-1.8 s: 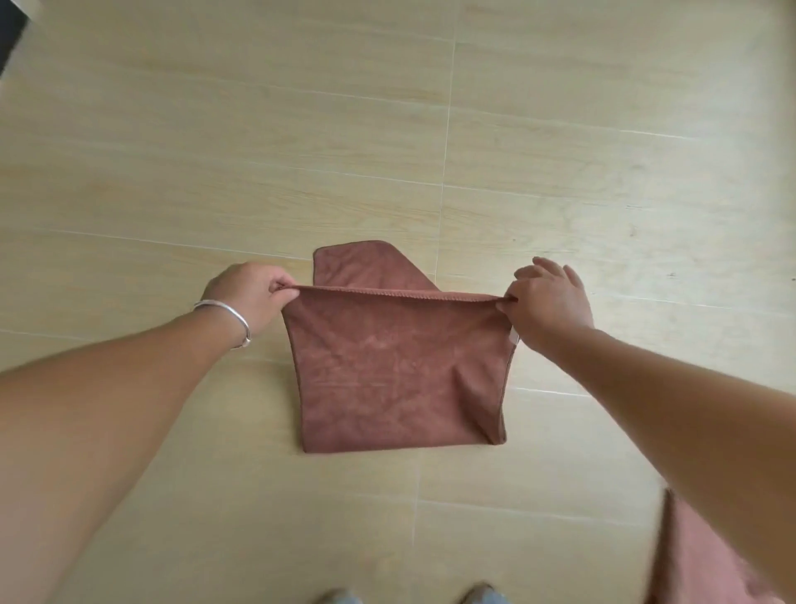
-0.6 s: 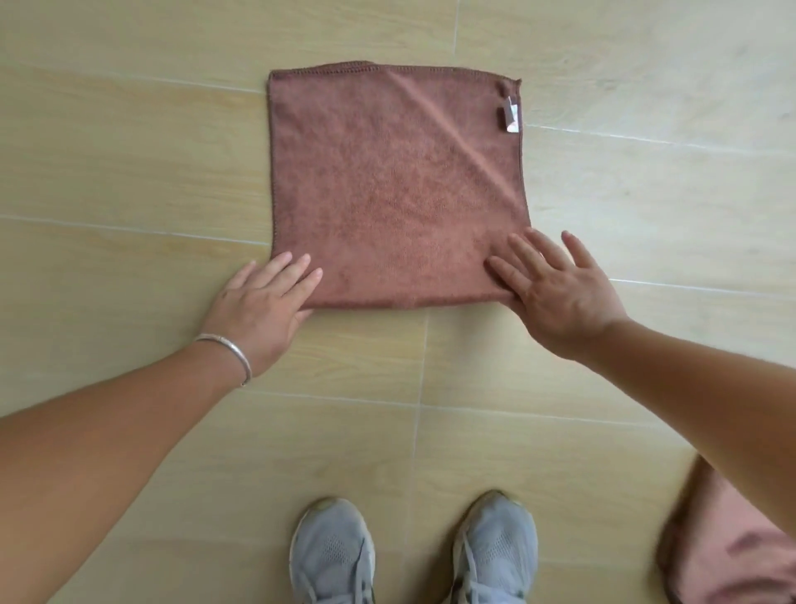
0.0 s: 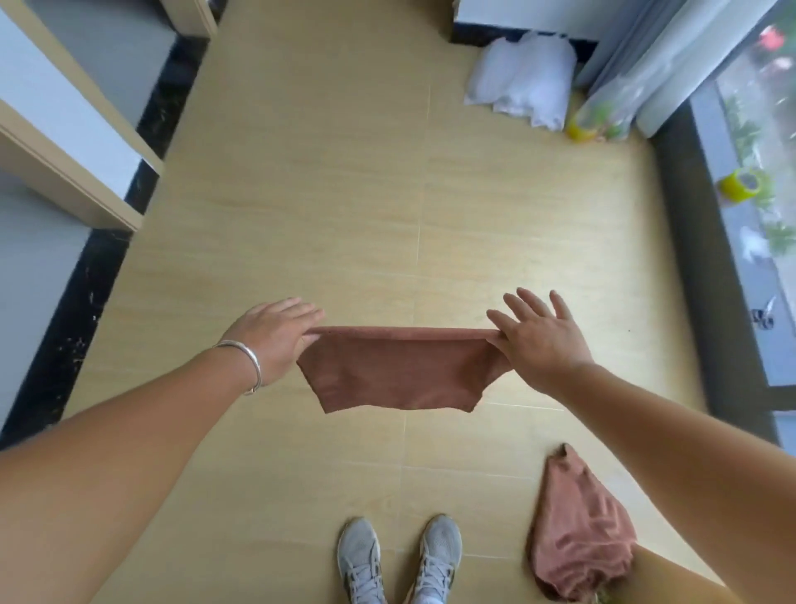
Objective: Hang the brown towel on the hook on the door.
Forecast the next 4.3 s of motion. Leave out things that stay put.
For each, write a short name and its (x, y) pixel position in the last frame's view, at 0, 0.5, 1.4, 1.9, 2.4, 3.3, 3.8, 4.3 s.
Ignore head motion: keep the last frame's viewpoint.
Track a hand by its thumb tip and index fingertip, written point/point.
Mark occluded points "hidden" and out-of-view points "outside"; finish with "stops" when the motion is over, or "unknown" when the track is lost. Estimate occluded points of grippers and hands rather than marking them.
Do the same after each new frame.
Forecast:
brown towel: (402, 366) hidden hidden hidden hidden outside outside outside

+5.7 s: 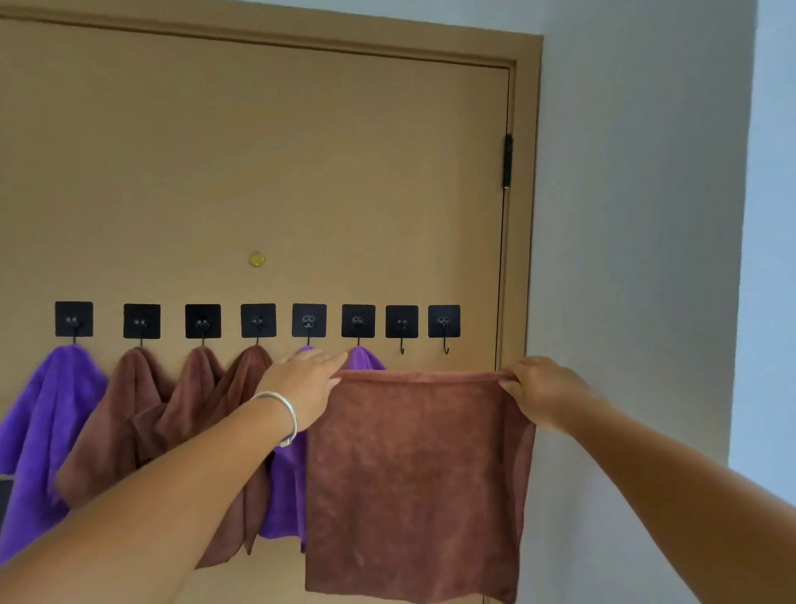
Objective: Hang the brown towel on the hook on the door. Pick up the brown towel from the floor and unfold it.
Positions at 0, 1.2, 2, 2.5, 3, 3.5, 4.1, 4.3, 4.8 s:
brown towel: (417, 486) (404, 401) (406, 440) (416, 453) (334, 406) (334, 406) hidden hidden hidden
left hand: (338, 373)/(345, 349) (366, 355)/(392, 340) (388, 389)/(390, 385) (385, 390)/(383, 388) (457, 396)/(467, 359) (617, 461)/(635, 401) unknown
right hand: (500, 375)/(499, 378) (436, 340)/(429, 330) (424, 402)/(415, 372) (440, 431)/(427, 405) (518, 417)/(514, 374) (795, 576)/(745, 475) unknown

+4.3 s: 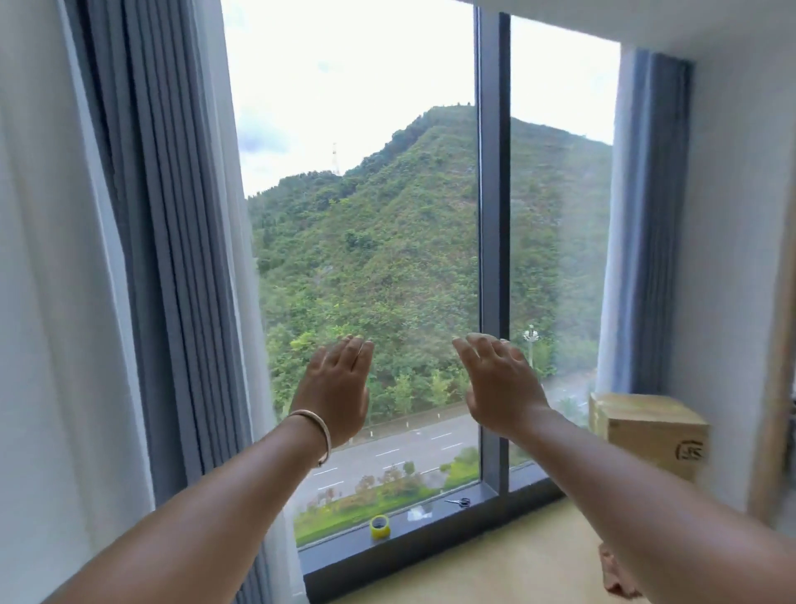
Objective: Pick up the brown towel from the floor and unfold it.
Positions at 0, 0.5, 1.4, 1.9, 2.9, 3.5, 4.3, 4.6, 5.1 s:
left hand: (367, 382)/(369, 334) (654, 384)/(656, 334) outside outside outside (725, 326)/(713, 310) (644, 404)/(626, 394) (653, 476)/(634, 468) (644, 562)/(625, 554)
right hand: (475, 383)/(455, 338) outside outside outside outside (780, 321)/(764, 305) (664, 393)/(647, 384) (667, 460)/(649, 452) (660, 544)/(647, 533)

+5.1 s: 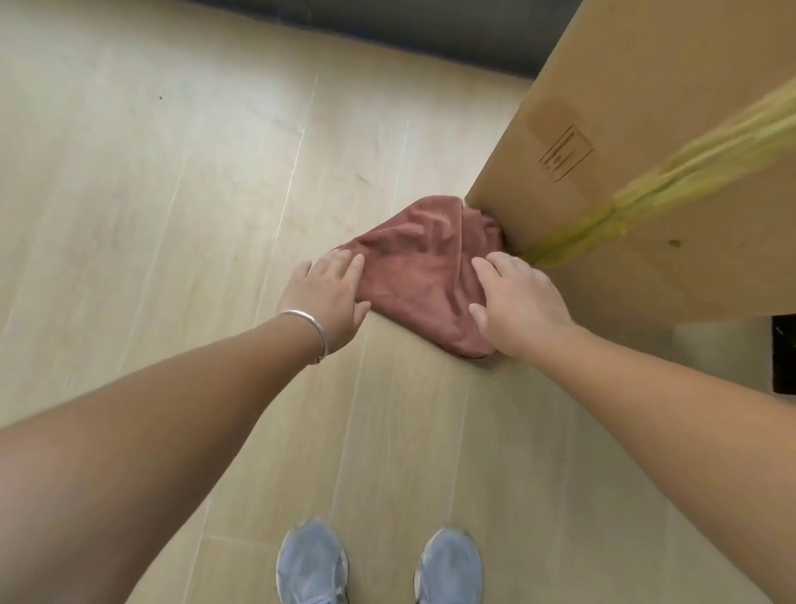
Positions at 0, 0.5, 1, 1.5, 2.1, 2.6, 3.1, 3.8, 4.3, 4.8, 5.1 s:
brown towel: (427, 271) (432, 283) (405, 286) (387, 307) (181, 417) outside outside (122, 575) outside hidden hidden
left hand: (367, 295)/(356, 249) (368, 252)/(342, 226) (334, 279)/(336, 261) (301, 311)/(291, 291) (10, 466)/(28, 422) outside outside (10, 579)/outside outside unknown
right hand: (469, 302)/(478, 259) (443, 235)/(455, 214) (435, 254)/(450, 237) (364, 250)/(367, 237) (182, 365)/(179, 313) outside outside/(105, 595) (12, 570)/(5, 522) outside unknown

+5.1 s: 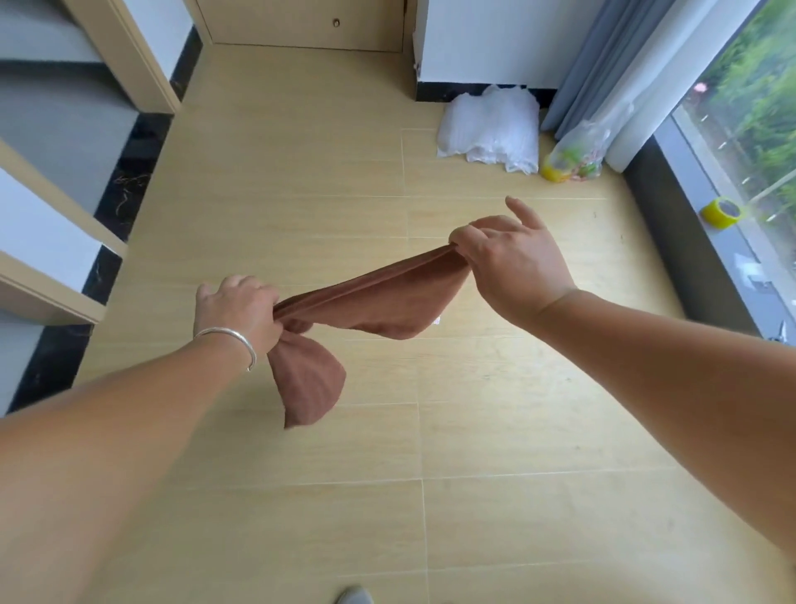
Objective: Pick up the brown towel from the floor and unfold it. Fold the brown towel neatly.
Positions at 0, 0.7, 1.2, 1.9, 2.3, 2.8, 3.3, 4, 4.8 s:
brown towel: (348, 321) (389, 382) (393, 445) (389, 440) (378, 459) (374, 358) (407, 352) (398, 519) (395, 477)
left hand: (271, 316)/(271, 310) (297, 377)/(295, 373) (378, 560)/(371, 516) (387, 532)/(401, 514) (335, 561)/(347, 550) (254, 326)/(264, 328) (230, 365)/(252, 362) outside/(324, 592) (355, 436)/(351, 411)
right hand: (482, 248)/(467, 250) (407, 441)/(403, 442) (454, 528)/(438, 489) (469, 460)/(457, 445) (471, 497)/(461, 486) (494, 287)/(482, 278) (543, 361)/(548, 360) outside (433, 427)/(432, 405)

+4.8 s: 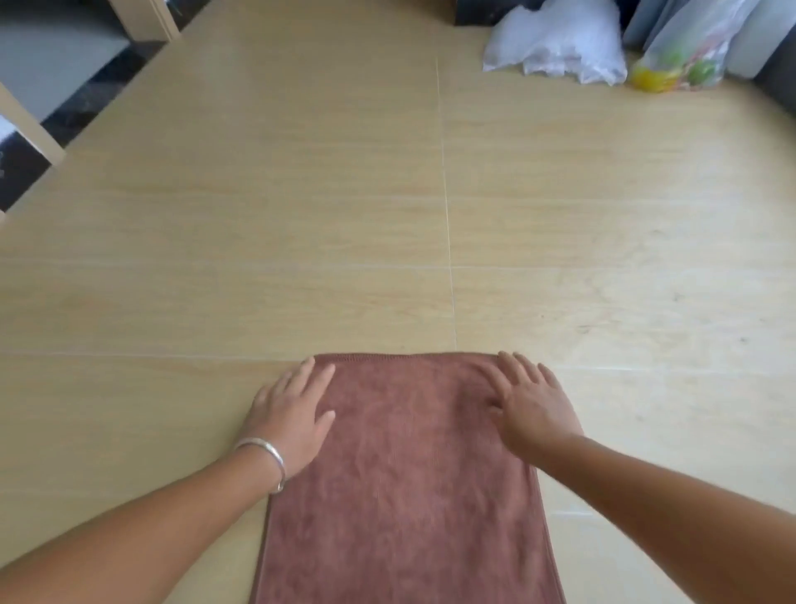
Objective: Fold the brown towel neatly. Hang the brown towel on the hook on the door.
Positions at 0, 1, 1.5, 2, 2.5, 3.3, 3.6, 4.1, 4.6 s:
brown towel: (408, 498) (403, 424) (376, 512) hidden hidden hidden hidden hidden hidden
left hand: (332, 406)/(329, 360) (264, 577)/(298, 492) (172, 592)/(211, 475) unknown
right hand: (489, 400)/(485, 359) (477, 553)/(468, 504) (579, 585)/(535, 488) unknown

